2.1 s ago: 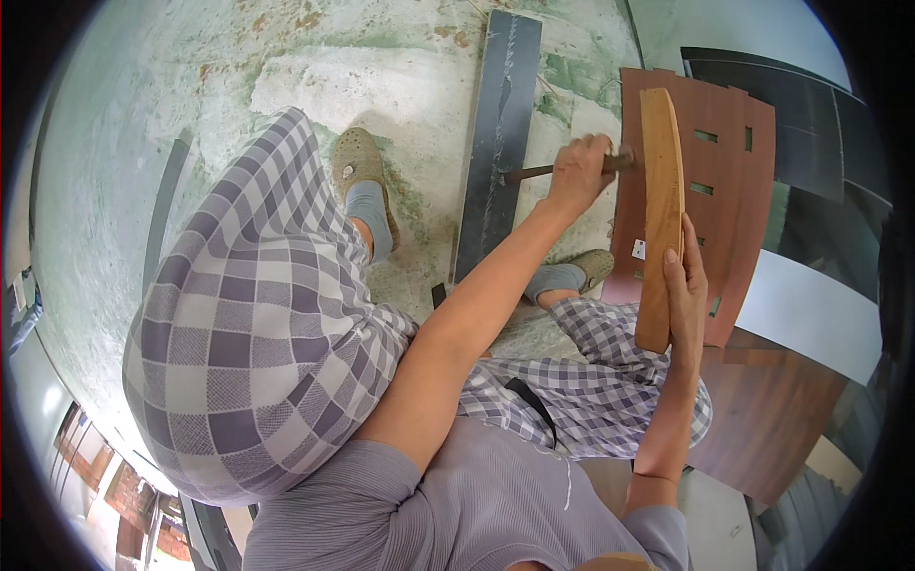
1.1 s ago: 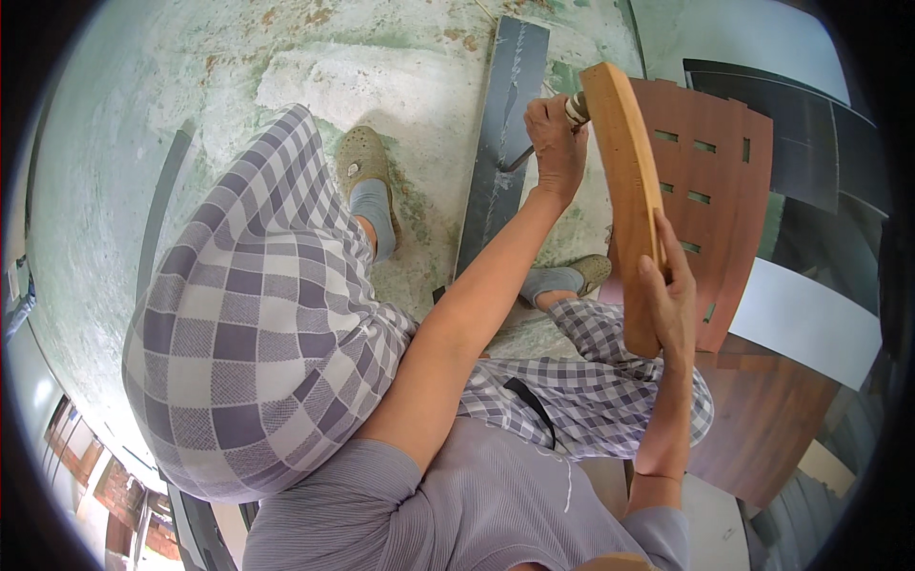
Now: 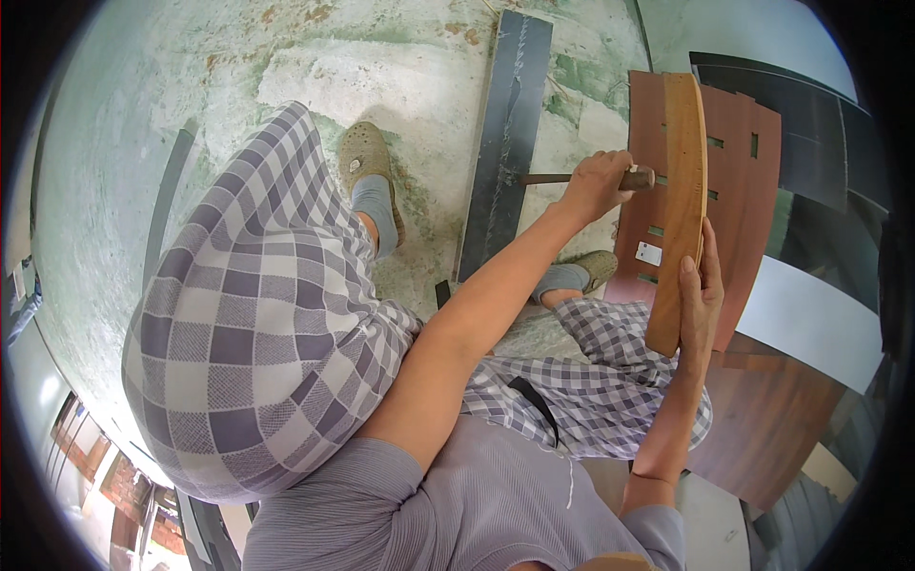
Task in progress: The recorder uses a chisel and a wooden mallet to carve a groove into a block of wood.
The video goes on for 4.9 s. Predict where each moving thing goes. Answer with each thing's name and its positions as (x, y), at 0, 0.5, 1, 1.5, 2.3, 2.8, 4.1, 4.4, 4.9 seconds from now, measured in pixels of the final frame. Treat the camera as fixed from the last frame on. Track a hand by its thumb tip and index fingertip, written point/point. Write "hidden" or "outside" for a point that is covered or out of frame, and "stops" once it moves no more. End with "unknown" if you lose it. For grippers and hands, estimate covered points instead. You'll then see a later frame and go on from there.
wooden-handled chisel: (588, 178) (585, 180) (581, 175) (569, 142) (551, 129) (566, 146) (572, 181) (575, 166) (548, 129)
long wooden block mallet: (685, 211) (694, 216) (684, 216) (663, 218) (655, 196) (661, 201) (643, 227) (668, 212) (671, 206)
left hand: (627, 192)/(625, 168) (622, 194)/(624, 173) (619, 185)/(620, 165) (602, 140)/(595, 111) (577, 117)/(567, 87) (597, 135)/(590, 110) (615, 192)/(615, 172) (618, 172)/(617, 148) (574, 114)/(563, 87)
right hand: (687, 256)/(705, 222) (694, 259)/(711, 227) (676, 258)/(693, 226) (669, 253)/(681, 221) (658, 260)/(672, 213) (665, 258)/(681, 215) (655, 265)/(667, 230) (673, 258)/(685, 221) (672, 256)/(684, 222)

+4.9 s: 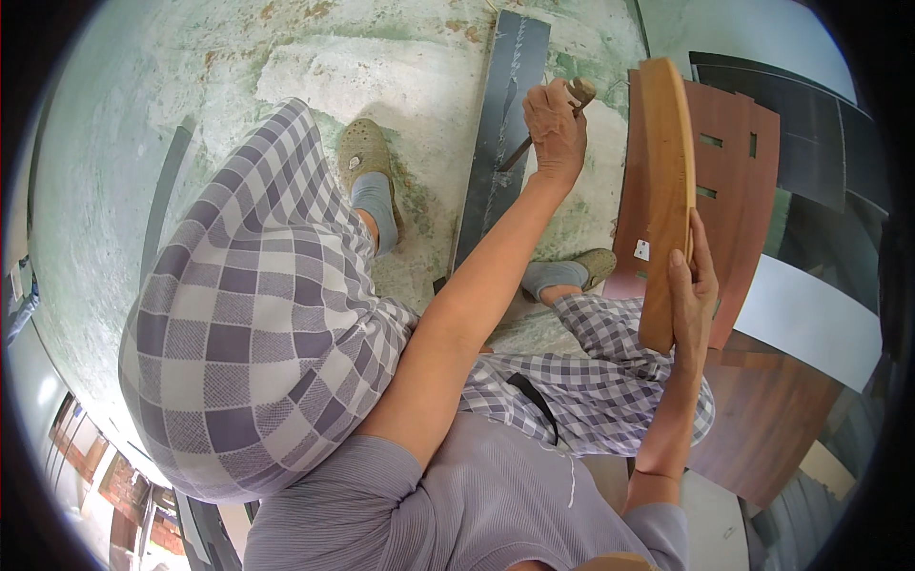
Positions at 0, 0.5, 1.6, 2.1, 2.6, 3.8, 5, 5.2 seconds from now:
wooden-handled chisel: (548, 126) (550, 129) (577, 168) (566, 153) (489, 125) (480, 283) (488, 255) (498, 200)
long wooden block mallet: (671, 203) (660, 184) (682, 215) (655, 213) stops
dark gray plank: (502, 147) (502, 147) (502, 147) (502, 147) (508, 148) (521, 139) (532, 106) (531, 101)
left hand: (574, 112)/(564, 84) (578, 117)/(565, 89) (614, 171)/(614, 149) (608, 151)/(603, 126) (520, 129)/(506, 116) (524, 289)/(508, 282) (513, 260)/(497, 257) (539, 202)/(528, 190)

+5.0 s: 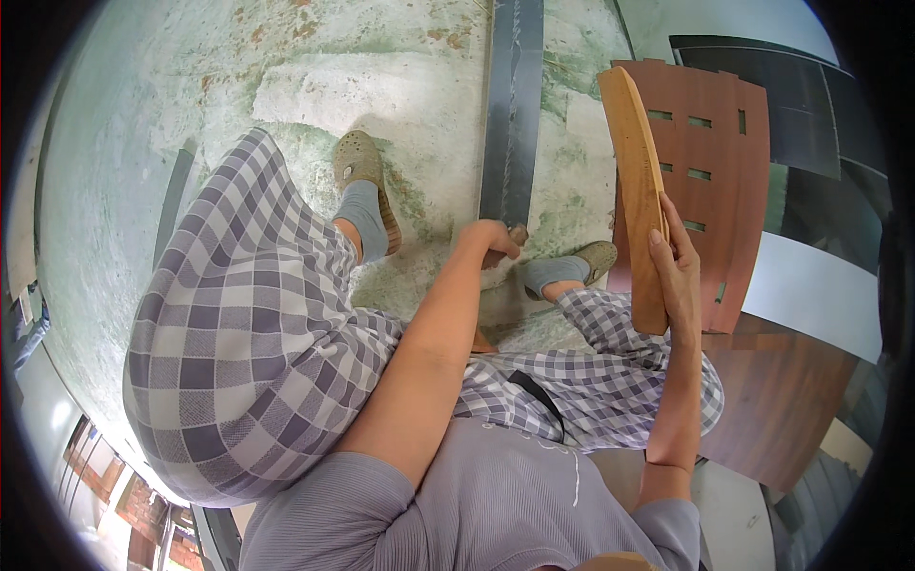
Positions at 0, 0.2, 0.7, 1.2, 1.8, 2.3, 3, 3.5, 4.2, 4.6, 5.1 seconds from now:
wooden-handled chisel: (489, 257) (494, 201) (590, 135) (595, 132) (594, 132) (591, 134) (586, 133) (581, 129) (536, 82) (482, 77) (466, 79)
long wooden block mallet: (642, 197) (645, 196) (683, 193) (676, 199) (710, 201) (690, 200) (702, 205) (686, 200) (638, 209) (637, 205) (625, 202)
dark gray plank: (513, 103) (510, 98) (510, 98) (510, 98) (510, 98) (510, 98) (510, 98) (510, 98) (490, 101) (510, 104) (505, 107)
left hand: (514, 260)/(499, 259) (535, 200)/(523, 189) (619, 162)/(625, 141) (629, 153)/(636, 128) (631, 151)/(636, 126) (629, 153)/(632, 130) (625, 149)/(626, 124) (622, 143)/(622, 118) (565, 71)/(537, 44) (506, 53)/(468, 45) (483, 55)/(445, 49)
right hand: (655, 233)/(661, 200) (657, 233)/(664, 200) (688, 231)/(699, 201) (682, 233)/(693, 206) (698, 237)/(708, 212) (685, 233)/(703, 204) (688, 242)/(698, 211) (676, 242)/(696, 202) (652, 244)/(664, 200) (652, 245)/(662, 197) (638, 247)/(650, 198)

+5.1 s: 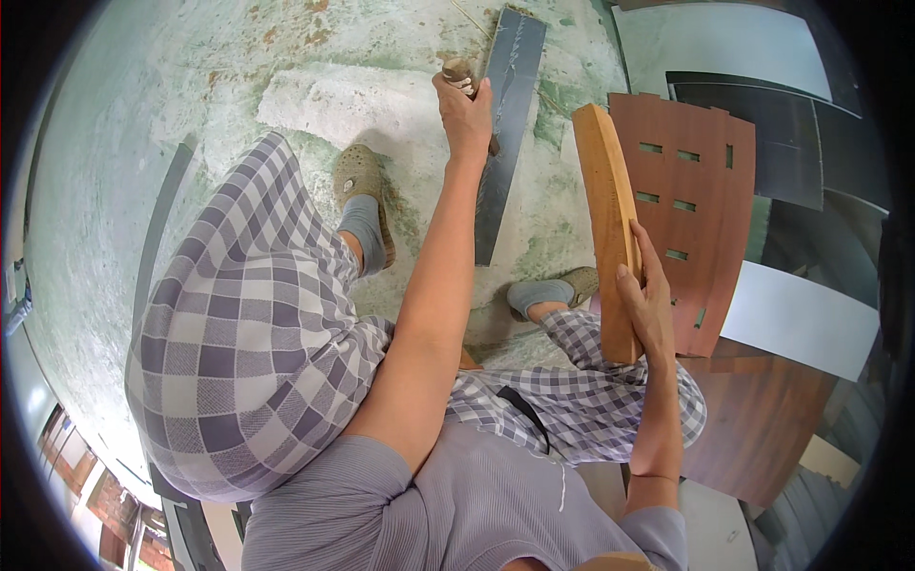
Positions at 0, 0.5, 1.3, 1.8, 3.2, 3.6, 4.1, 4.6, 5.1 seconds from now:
wooden-handled chisel: (470, 104) (479, 126) (486, 133) (543, 129) (570, 151) (569, 149) (558, 145) (516, 104) (527, 112)
long wooden block mallet: (613, 230) (611, 190) (561, 206) (667, 215) (649, 230) (647, 222) (621, 223) (634, 205) (604, 181)
left hand: (488, 81)/(453, 73) (498, 101)/(468, 94) (507, 107)/(480, 100) (567, 124)/(552, 98) (611, 162)/(606, 142) (607, 159)/(604, 140) (597, 145)/(594, 128) (539, 89)/(515, 70) (550, 101)/(532, 83)
right hand: (623, 271)/(637, 226) (594, 288)/(645, 215) (574, 290)/(594, 215) (658, 259)/(689, 218) (643, 270)/(673, 232) (638, 272)/(667, 227) (616, 279)/(644, 224) (626, 264)/(658, 207) (601, 270)/(633, 190)

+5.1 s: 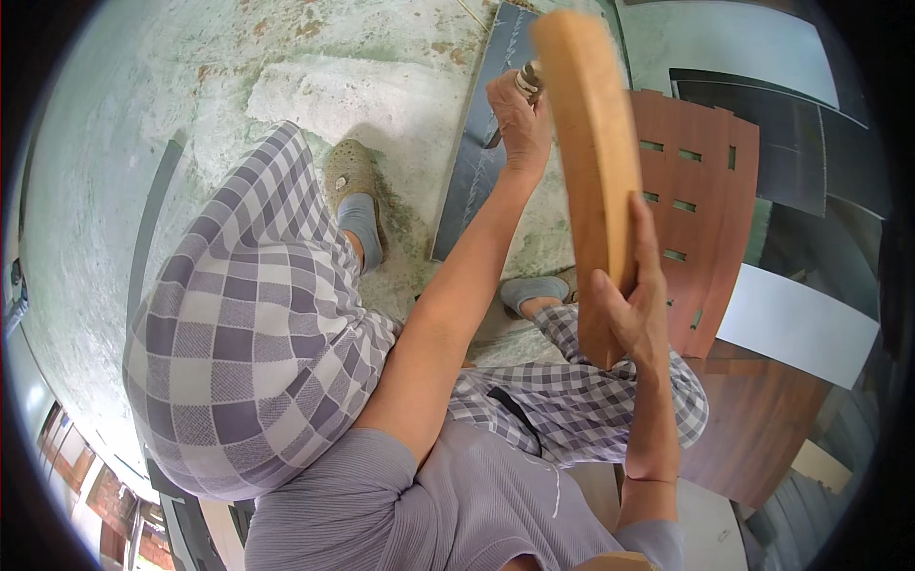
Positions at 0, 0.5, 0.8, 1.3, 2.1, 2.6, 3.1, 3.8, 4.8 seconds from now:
wooden-handled chisel: (516, 104) (525, 127) (558, 169) (561, 179) (552, 164) (513, 111) (489, 99) (500, 103) (544, 128)
long wooden block mallet: (598, 183) (619, 184) (646, 208) (655, 232) (611, 247) (623, 226) (582, 176) (585, 193) (626, 221)
left hand: (541, 93)/(522, 74) (568, 113)/(549, 93) (608, 174)/(591, 142) (588, 207)/(604, 190) (586, 185)/(593, 166) (540, 99)/(528, 73) (515, 78)/(488, 61) (525, 87)/(500, 69) (586, 128)/(580, 105)
right hand: (592, 276)/(628, 192) (614, 264)/(653, 192) (641, 257)/(673, 207) (652, 268)/(674, 231) (619, 279)/(649, 245) (624, 262)/(646, 222) (578, 283)/(619, 188) (588, 267)/(618, 188) (631, 268)/(661, 217)

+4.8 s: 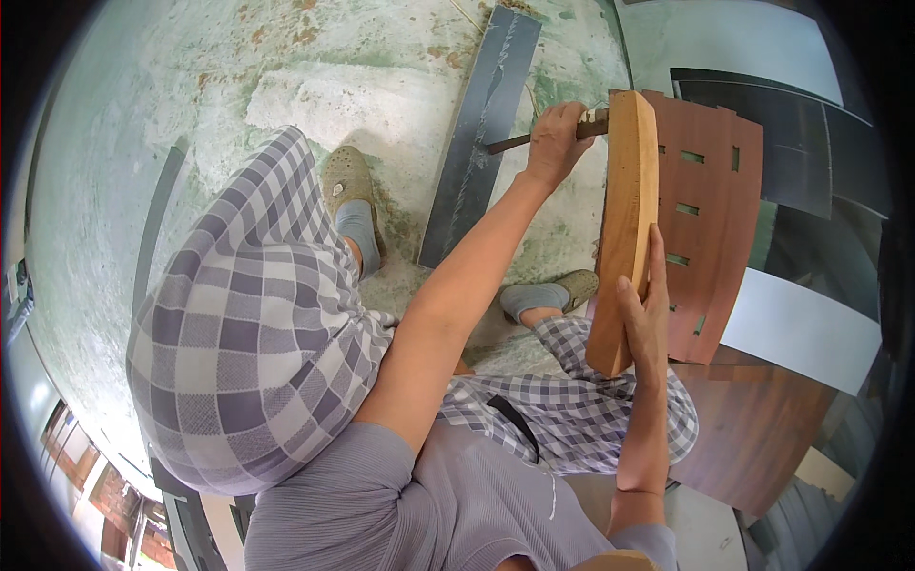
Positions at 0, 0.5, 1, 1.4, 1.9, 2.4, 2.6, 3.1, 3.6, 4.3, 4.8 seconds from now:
wooden-handled chisel: (549, 134) (534, 138) (519, 106) (506, 99) (491, 126) (531, 130) (537, 127) (543, 136) (562, 151) (544, 157) (519, 125)
long wooden block mallet: (629, 231) (580, 236) (636, 198) (615, 177) (565, 204) (651, 200) (669, 217) (622, 229) (651, 224) (668, 233) (615, 227)
left hand: (592, 135)/(586, 111) (569, 117)/(578, 112) (547, 100)/(529, 71) (529, 88)/(504, 66) (536, 96)/(509, 75) (578, 128)/(545, 104) (579, 129)/(559, 105) (577, 143)/(570, 120) (596, 166)/(599, 141) (580, 171)/(582, 148) (551, 117)/(547, 88)
right hand: (633, 280)/(665, 227) (585, 296)/(620, 230) (616, 292)/(666, 217) (599, 291)/(650, 207) (580, 291)/(618, 207) (634, 290)/(683, 218) (633, 292)/(683, 234) (612, 289)/(660, 225) (639, 284)/(678, 229) (639, 285)/(680, 241) (605, 292)/(645, 227)

